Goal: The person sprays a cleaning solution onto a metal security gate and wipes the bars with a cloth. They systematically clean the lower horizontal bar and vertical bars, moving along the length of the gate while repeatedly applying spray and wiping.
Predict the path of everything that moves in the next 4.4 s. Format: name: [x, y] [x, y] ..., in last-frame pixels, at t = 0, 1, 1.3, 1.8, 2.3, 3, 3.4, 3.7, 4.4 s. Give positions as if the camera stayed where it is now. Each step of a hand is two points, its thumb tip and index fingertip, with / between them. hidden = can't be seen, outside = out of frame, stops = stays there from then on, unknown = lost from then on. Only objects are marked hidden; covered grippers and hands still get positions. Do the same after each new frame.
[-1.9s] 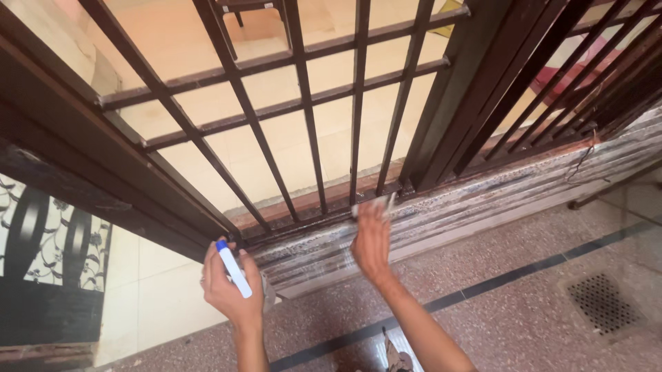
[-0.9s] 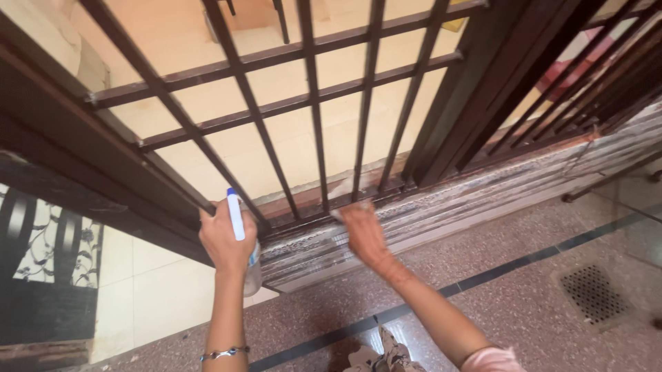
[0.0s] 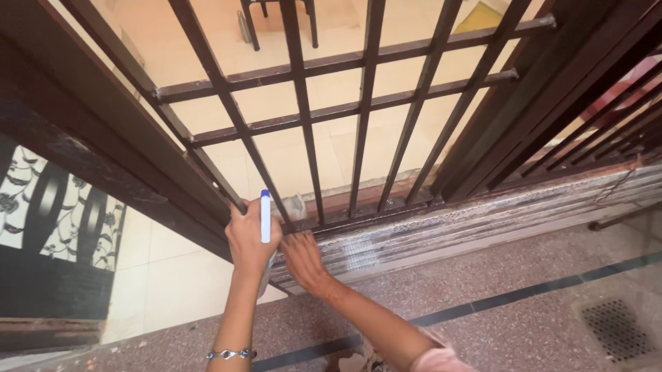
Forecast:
grey wiping cloth: [296, 219] [396, 222] [345, 229] [334, 236] [338, 227] [321, 224] [312, 210] [306, 227] [303, 220]
right hand: [287, 250]/[277, 234] [390, 247]/[380, 225] [349, 259]/[335, 237] [365, 249]/[339, 245] [341, 247]/[332, 218] [317, 253]/[320, 210] [313, 238]/[304, 208] [310, 261]/[297, 241] [293, 252]/[286, 241]

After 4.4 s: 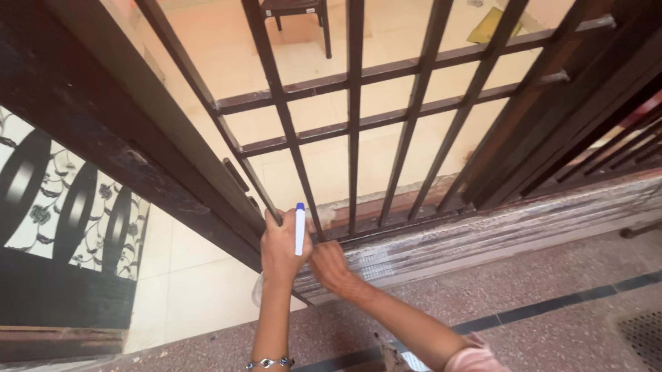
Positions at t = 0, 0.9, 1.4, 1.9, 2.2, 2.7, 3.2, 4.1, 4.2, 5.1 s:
grey wiping cloth: [324, 225] [329, 224] [347, 215] [368, 210] [395, 214] [387, 203] [327, 211] [320, 221] stops
right hand: [315, 257]/[307, 247] [328, 257]/[314, 244] [343, 242]/[335, 213] [361, 238]/[353, 209] [388, 241]/[389, 216] [360, 219]/[373, 211] [315, 240]/[317, 216] [317, 257]/[308, 236] [313, 254]/[301, 233] [319, 257]/[305, 237]

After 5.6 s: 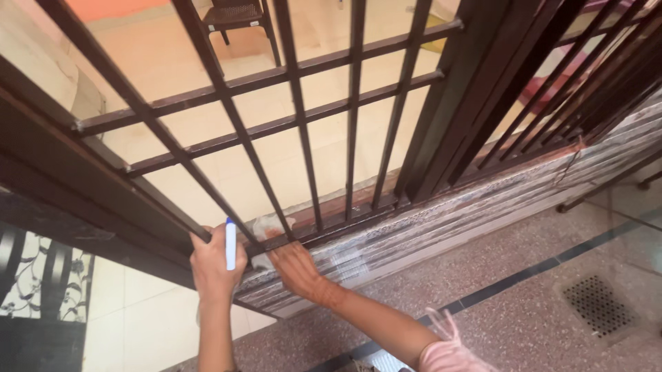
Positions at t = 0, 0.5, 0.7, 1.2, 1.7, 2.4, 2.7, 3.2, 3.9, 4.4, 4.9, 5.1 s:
clear spray bottle with white and blue trigger: [224, 269] [290, 280] [309, 264] [309, 256] [307, 255] [308, 259] [304, 261] [303, 263] [299, 277] [300, 275] [301, 267] [301, 264]
grey wiping cloth: [269, 234] [312, 221] [340, 228] [352, 221] [354, 216] [368, 206] [329, 215] [312, 231] [247, 251] [317, 215] [324, 221] [346, 208]
left hand: [235, 242]/[229, 223] [290, 247]/[272, 233] [311, 240]/[300, 221] [300, 228]/[289, 213] [293, 225]/[282, 212] [299, 229]/[289, 209] [300, 228]/[291, 209] [301, 229]/[298, 214] [308, 236]/[312, 224] [308, 235]/[311, 222] [303, 230]/[298, 210] [302, 230]/[298, 211]
right hand: [286, 263]/[275, 248] [324, 254]/[316, 247] [341, 258]/[336, 227] [359, 250]/[349, 223] [367, 245]/[353, 227] [364, 234]/[360, 210] [331, 237]/[318, 217] [303, 253]/[303, 249] [274, 255]/[257, 246] [309, 259]/[307, 239] [320, 264]/[321, 228] [326, 241]/[337, 208]

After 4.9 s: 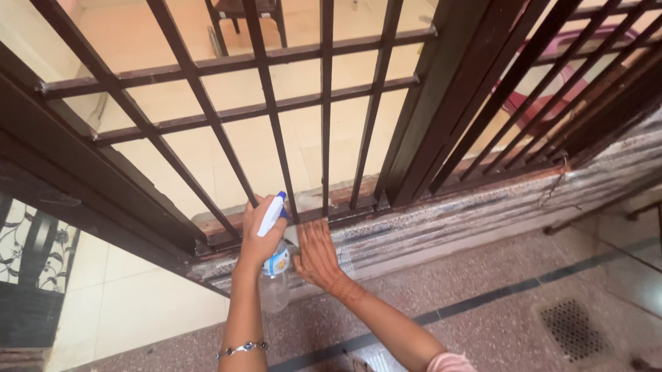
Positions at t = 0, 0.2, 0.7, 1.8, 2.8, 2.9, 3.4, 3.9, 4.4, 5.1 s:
clear spray bottle with white and blue trigger: [274, 255] [275, 253] [275, 247] [295, 274] [374, 224] [378, 223] [365, 227] [363, 227] [362, 264] [383, 280]
grey wiping cloth: [306, 215] [329, 204] [355, 199] [336, 214] [381, 111] [374, 134] [364, 198] [366, 203] [364, 206] [375, 226]
left hand: [281, 219]/[278, 199] [280, 220]/[279, 201] [279, 218]/[276, 197] [284, 242]/[267, 227] [374, 200]/[369, 179] [379, 200]/[377, 177] [362, 195]/[360, 177] [359, 197]/[360, 180] [362, 244]/[354, 217] [388, 260]/[390, 239]
right hand: [298, 257]/[303, 222] [305, 235]/[321, 204] [321, 216]/[349, 195] [334, 239]/[335, 221] [382, 153]/[388, 121] [377, 175]/[382, 146] [370, 231]/[364, 199] [370, 231]/[366, 202] [366, 233]/[362, 204] [388, 234]/[372, 224]

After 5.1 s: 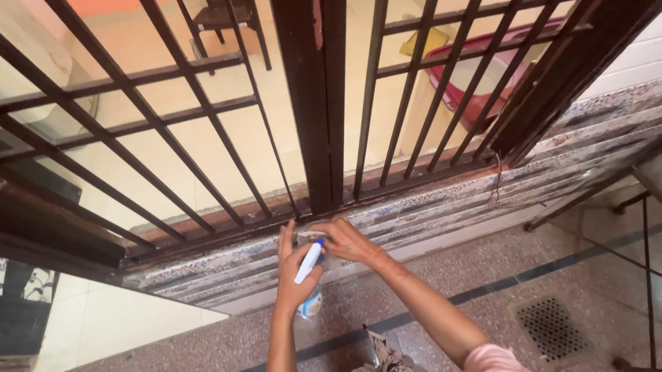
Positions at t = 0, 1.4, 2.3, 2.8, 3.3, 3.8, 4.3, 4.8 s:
clear spray bottle with white and blue trigger: [308, 289] [349, 233] [378, 178] [365, 173] [348, 175] [351, 173] stops
grey wiping cloth: [310, 235] [284, 264] [313, 149] [310, 212] [281, 152] [306, 115] [288, 101] [270, 66]
left hand: [315, 269]/[318, 248] [311, 279]/[282, 257] [315, 174]/[331, 150] [298, 229]/[317, 207] [293, 184]/[306, 156] [319, 155]/[328, 120] [310, 139]/[313, 105] [298, 112]/[287, 76]
right hand: [323, 243]/[309, 232] [337, 211]/[333, 189] [375, 173]/[383, 112] [348, 165]/[338, 135] [326, 160]/[328, 114] [345, 153]/[351, 110] [348, 156]/[347, 119] [350, 157]/[347, 124]

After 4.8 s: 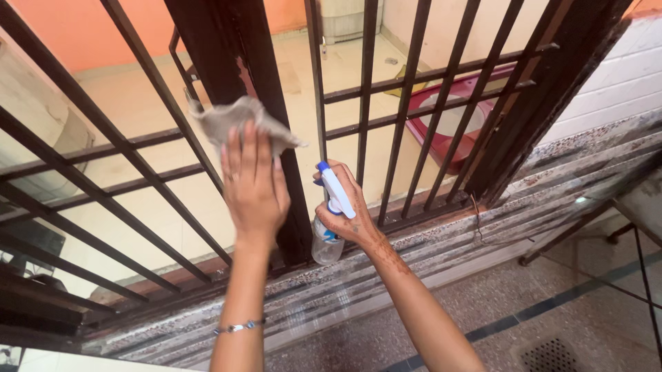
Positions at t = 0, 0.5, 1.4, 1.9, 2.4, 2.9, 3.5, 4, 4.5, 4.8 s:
clear spray bottle with white and blue trigger: [331, 217] [335, 217] [339, 214] [340, 214] [343, 214] [342, 215] [341, 210] [341, 213] [342, 220] [386, 190]
grey wiping cloth: [243, 125] [245, 156] [291, 185] [302, 215] [305, 233] [294, 252] [294, 256] [302, 261] [304, 240] [277, 117]
left hand: [272, 165]/[260, 132] [293, 179]/[272, 153] [306, 208]/[304, 183] [307, 240]/[316, 215] [311, 260]/[318, 233] [302, 276]/[309, 249] [286, 285]/[305, 257] [302, 283]/[314, 264] [303, 260]/[309, 224] [308, 157]/[279, 102]
right hand: [325, 204]/[320, 173] [328, 205]/[321, 169] [333, 204]/[325, 167] [336, 203]/[329, 167] [337, 204]/[327, 170] [337, 204]/[323, 173] [337, 199]/[323, 166] [337, 197]/[325, 163] [334, 209]/[324, 181] [385, 170]/[398, 128]

